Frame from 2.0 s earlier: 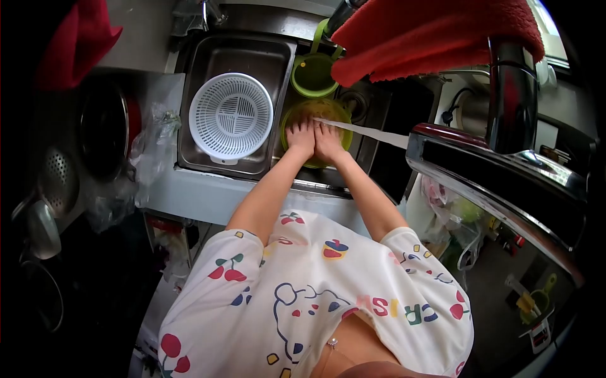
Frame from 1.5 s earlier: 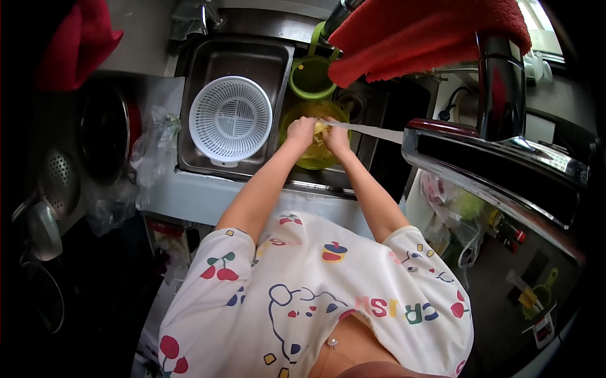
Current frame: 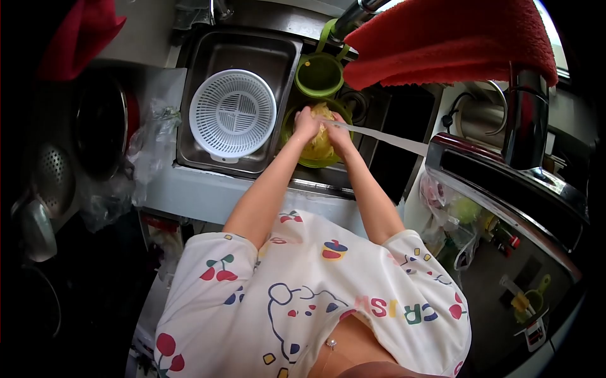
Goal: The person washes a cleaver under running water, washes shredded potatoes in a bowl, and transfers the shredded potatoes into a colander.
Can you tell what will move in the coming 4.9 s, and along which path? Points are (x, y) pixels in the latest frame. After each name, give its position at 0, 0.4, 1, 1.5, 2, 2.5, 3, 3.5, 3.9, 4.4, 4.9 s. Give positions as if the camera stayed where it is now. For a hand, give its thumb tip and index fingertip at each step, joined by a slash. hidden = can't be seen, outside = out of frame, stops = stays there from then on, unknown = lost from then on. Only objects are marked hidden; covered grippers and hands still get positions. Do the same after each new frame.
shredded potatoes: (321, 132) (327, 135) (317, 135) (317, 138) (318, 133) (318, 138) (319, 138) (325, 117) (327, 113) (325, 111) (224, 96)
left hand: (320, 116)/(312, 111) (314, 141)/(321, 129) (317, 131)/(312, 117) (312, 130)/(305, 118) (311, 141)/(313, 118) (316, 130)/(314, 116) (317, 114)/(310, 115) (321, 116)/(324, 110) (325, 118)/(326, 108) (322, 123)/(322, 110) (218, 100)/(219, 88)
right hand: (322, 119)/(324, 113) (332, 142)/(336, 124) (314, 131)/(315, 119) (319, 123)/(329, 112) (319, 139)/(321, 118) (321, 125)/(319, 113) (325, 116)/(326, 110) (326, 126)/(325, 117) (328, 126)/(328, 118) (328, 130)/(327, 116) (226, 104)/(228, 89)

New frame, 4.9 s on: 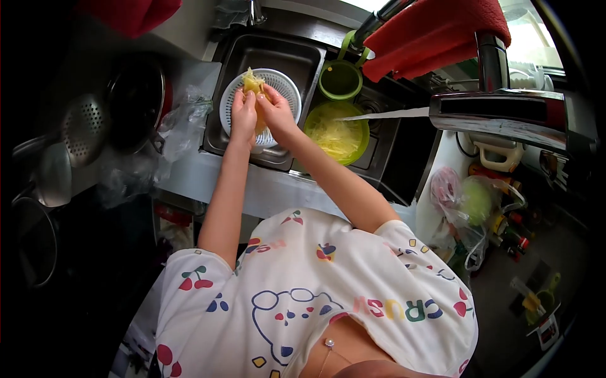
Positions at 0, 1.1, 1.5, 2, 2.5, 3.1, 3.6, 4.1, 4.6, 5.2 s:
shredded potatoes: (254, 92) (263, 112) (263, 112) (263, 112) (263, 112) (344, 120) (347, 121) (269, 88) (262, 108) (264, 111)
left hand: (251, 91)/(252, 82) (332, 145)/(329, 126) (330, 133)/(338, 115) (336, 120)/(335, 115) (325, 120)/(331, 126) (336, 114)/(342, 112) (343, 122)/(346, 119) (263, 94)/(264, 85) (246, 105)/(244, 97) (330, 134)/(338, 126)
right hand: (258, 95)/(259, 84) (333, 143)/(340, 122) (345, 139)/(343, 123) (342, 124)/(340, 114) (344, 126)/(333, 127) (352, 121)/(347, 116) (353, 127)/(350, 121) (279, 95)/(276, 84) (274, 113)/(276, 97) (350, 128)/(350, 124)

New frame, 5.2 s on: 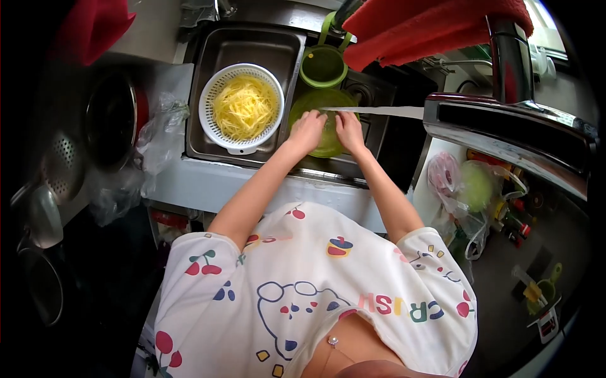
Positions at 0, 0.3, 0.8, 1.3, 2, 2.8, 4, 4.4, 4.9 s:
left hand: (317, 125)/(324, 116) (321, 115)/(321, 104) (323, 112)/(324, 107) (317, 117)/(317, 109) (322, 128)/(315, 123) (328, 105)/(335, 102) (341, 86)/(355, 85) (323, 96)/(328, 92) (397, 57)/(396, 51)
right hand: (338, 116)/(338, 111) (325, 112)/(324, 105) (327, 108)/(329, 97) (332, 117)/(326, 104) (323, 128)/(323, 131) (340, 108)/(330, 105) (365, 87)/(355, 79) (385, 55)/(390, 43) (395, 51)/(399, 38)

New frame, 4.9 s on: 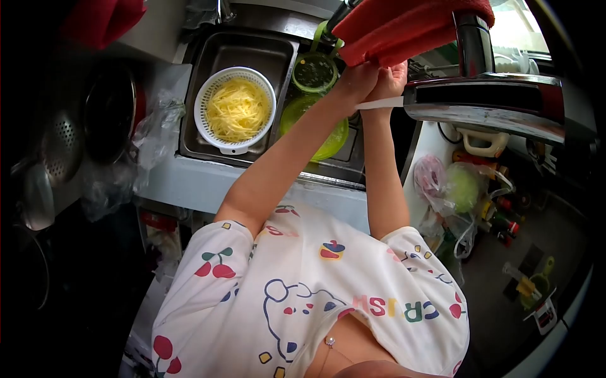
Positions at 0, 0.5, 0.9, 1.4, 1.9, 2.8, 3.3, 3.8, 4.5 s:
green plastic bowl: (314, 127) (314, 127) (316, 127) (322, 133) (332, 140) (338, 143) (340, 146) stops
left hand: (384, 61)/(383, 56) (339, 81)/(342, 71) (298, 122)/(288, 102) (297, 123)/(292, 107) (301, 125)/(302, 111) (304, 126)/(307, 116) (305, 128)/(308, 120) (307, 131)/(309, 123) (308, 134)/(311, 127)
right hand: (381, 55)/(385, 43) (357, 80)/(363, 66) (340, 131)/(345, 124) (351, 137)/(354, 132) (362, 145)/(365, 140) (371, 146)/(373, 141) (375, 144)/(376, 139) (377, 141)/(378, 138) (381, 135)/(381, 135)

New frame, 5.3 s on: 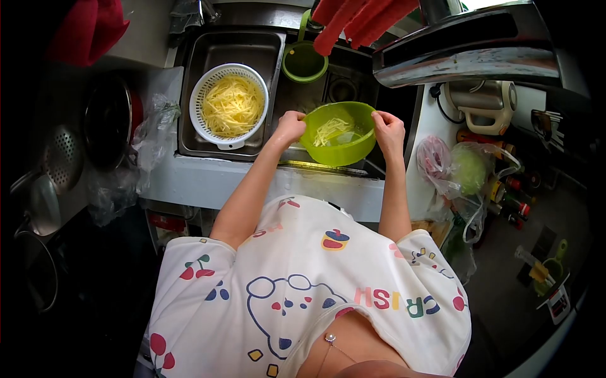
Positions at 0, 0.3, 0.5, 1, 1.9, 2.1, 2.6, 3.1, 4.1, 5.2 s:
green plastic bowl: (339, 134) (342, 126) (340, 124) (271, 117) (285, 107) (321, 119) (334, 119) (336, 112) (317, 122) (319, 130)
white plastic colander: (229, 105) (229, 105) (229, 105) (229, 105) (229, 105) (229, 105) (229, 105) (229, 103) (229, 103) (233, 93)
shredded potatoes: (232, 106) (232, 106) (232, 106) (232, 106) (232, 106) (232, 106) (232, 106) (232, 106) (232, 106) (235, 91)
left hand: (302, 125)/(308, 121) (305, 125)/(305, 118) (303, 135)/(299, 124) (254, 107)/(253, 86) (231, 102)/(228, 90) (276, 119)/(277, 102) (295, 116)/(299, 99) (214, 126)/(189, 115) (211, 120)/(187, 114) (185, 117)/(178, 98)
right hand: (375, 112)/(378, 113) (364, 114)/(374, 100) (371, 115)/(378, 97) (280, 111)/(280, 73) (322, 101)/(331, 75) (366, 117)/(364, 102) (378, 117)/(374, 113) (370, 123)/(370, 119) (336, 105)/(340, 98) (282, 78)/(278, 71)

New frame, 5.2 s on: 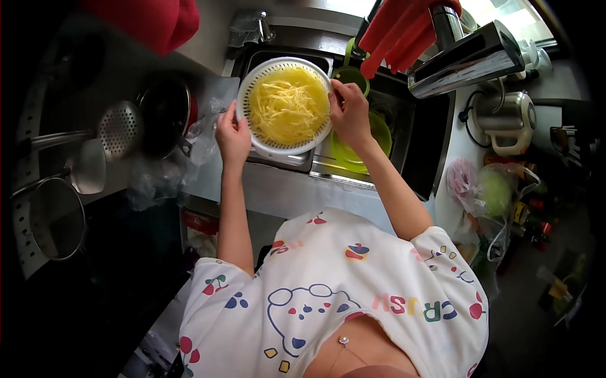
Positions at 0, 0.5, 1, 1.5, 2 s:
white plastic colander: (286, 106) (292, 108) (352, 126) (367, 140) (362, 142)
shredded potatoes: (288, 105) (296, 109) (350, 126) (365, 140) (361, 142)
left hand: (243, 120)/(238, 103) (246, 117)/(241, 100) (314, 128)/(311, 111) (340, 138)/(338, 125) (336, 139)/(335, 127)
right hand: (333, 96)/(330, 89) (342, 97)/(341, 86) (398, 126)/(398, 118) (401, 141)/(402, 135) (394, 143)/(395, 139)

